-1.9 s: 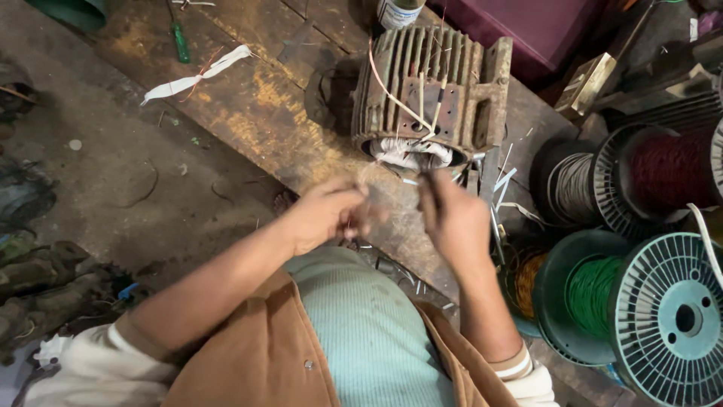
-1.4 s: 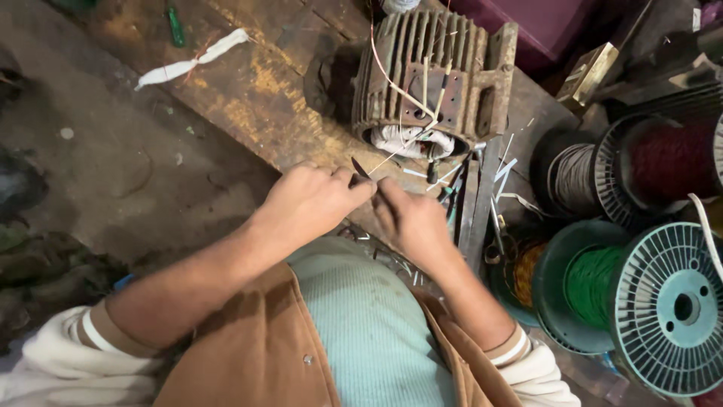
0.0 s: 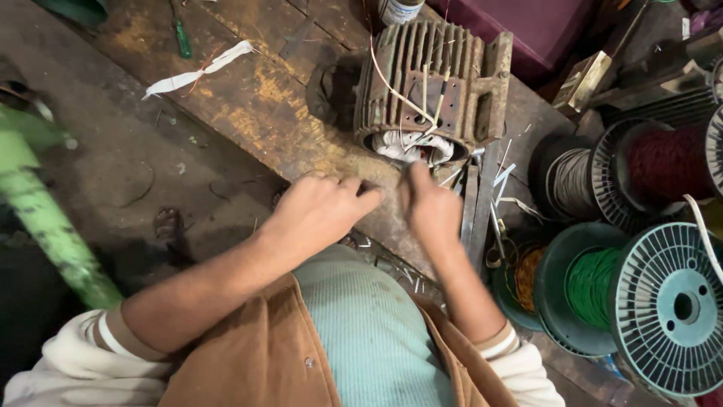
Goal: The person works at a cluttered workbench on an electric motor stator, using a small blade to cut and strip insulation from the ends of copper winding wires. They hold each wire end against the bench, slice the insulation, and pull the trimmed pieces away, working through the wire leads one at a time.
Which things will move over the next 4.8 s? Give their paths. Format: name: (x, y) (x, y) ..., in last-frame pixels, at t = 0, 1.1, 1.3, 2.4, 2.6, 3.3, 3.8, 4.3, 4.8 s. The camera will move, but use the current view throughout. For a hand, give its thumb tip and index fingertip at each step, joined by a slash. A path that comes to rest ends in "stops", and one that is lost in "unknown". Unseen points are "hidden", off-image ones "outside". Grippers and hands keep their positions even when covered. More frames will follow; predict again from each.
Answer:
small flat metal blade: (406, 172) (392, 182) (376, 180) (371, 190) (428, 176) (411, 180) (400, 183) (419, 168) (421, 165)
sleeved copper wire lead: (404, 99) (402, 142) (399, 142) (399, 124) stops
left hand: (350, 201)/(365, 192) (368, 170)/(371, 182) (366, 171)/(368, 181) (358, 193)/(364, 181) (378, 182)/(377, 184) (365, 204)/(366, 195) (363, 205)/(361, 198) (375, 200)/(377, 198) (361, 208)/(360, 202)
right hand: (396, 185)/(406, 180) (382, 189)/(390, 185) (385, 189)/(390, 185) (377, 208)/(385, 196) (423, 193)/(431, 189) (392, 232)/(394, 229) (403, 190)/(406, 183) (414, 191)/(416, 183) (406, 189)/(409, 180)

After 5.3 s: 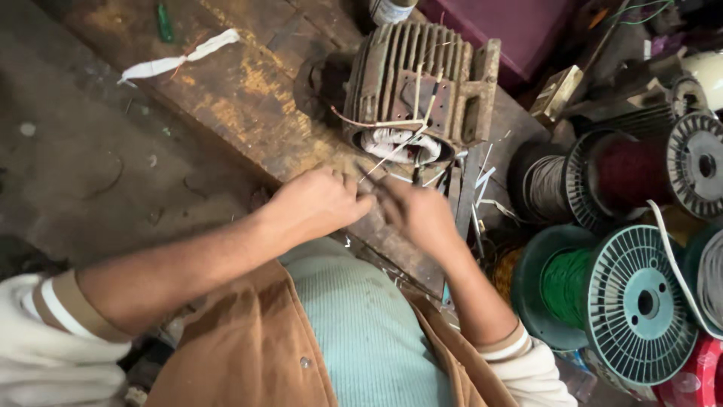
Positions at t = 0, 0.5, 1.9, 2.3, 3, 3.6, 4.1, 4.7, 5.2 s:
small flat metal blade: (371, 179) (357, 190) (383, 215) (403, 235) (362, 248) (390, 206) (375, 182) (358, 180) (356, 188)
sleeved copper wire lead: (391, 154) (389, 155) hidden (412, 94) stops
sleeved copper wire lead: (433, 101) (433, 101) hidden hidden (429, 139) (410, 150) (392, 149) stops
left hand: (349, 203)/(347, 198) (341, 195)/(349, 185) (430, 71)/(438, 63) (359, 201)/(378, 192) (426, 173)/(426, 163) (374, 177)/(377, 179) (339, 178)/(349, 175) (338, 182)/(345, 177) (346, 193)/(345, 189)
right hand: (385, 194)/(391, 182) (367, 204)/(374, 197) (376, 207)/(382, 199) (398, 218)/(408, 217) (374, 227)/(380, 219) (376, 226)/(387, 208) (378, 191)/(384, 187) (368, 192)/(374, 185) (363, 202)/(369, 197)

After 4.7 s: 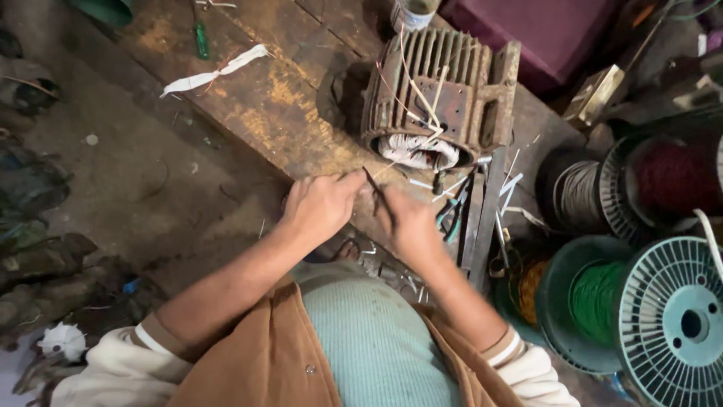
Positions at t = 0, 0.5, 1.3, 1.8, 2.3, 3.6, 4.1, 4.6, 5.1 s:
small flat metal blade: (374, 185) (373, 193) (385, 187) (382, 190) (426, 169) (372, 187) (376, 182) (371, 192) (370, 200)
sleeved copper wire lead: (407, 154) (410, 153) (413, 153) (406, 157) (432, 139) (413, 158) (410, 156) stops
left hand: (354, 187)/(362, 182) (363, 198)/(362, 194) (348, 195)/(372, 180) (349, 194)/(368, 177) (381, 198)/(393, 191) (360, 202)/(371, 187) (348, 196)/(363, 190) (347, 196)/(363, 185) (351, 196)/(360, 181)
right hand: (384, 197)/(390, 190) (379, 207)/(385, 202) (391, 200)/(397, 191) (390, 197)/(397, 195) (424, 188)/(429, 185) (385, 206)/(391, 193) (400, 204)/(400, 185) (383, 207)/(388, 187) (373, 209)/(379, 196)

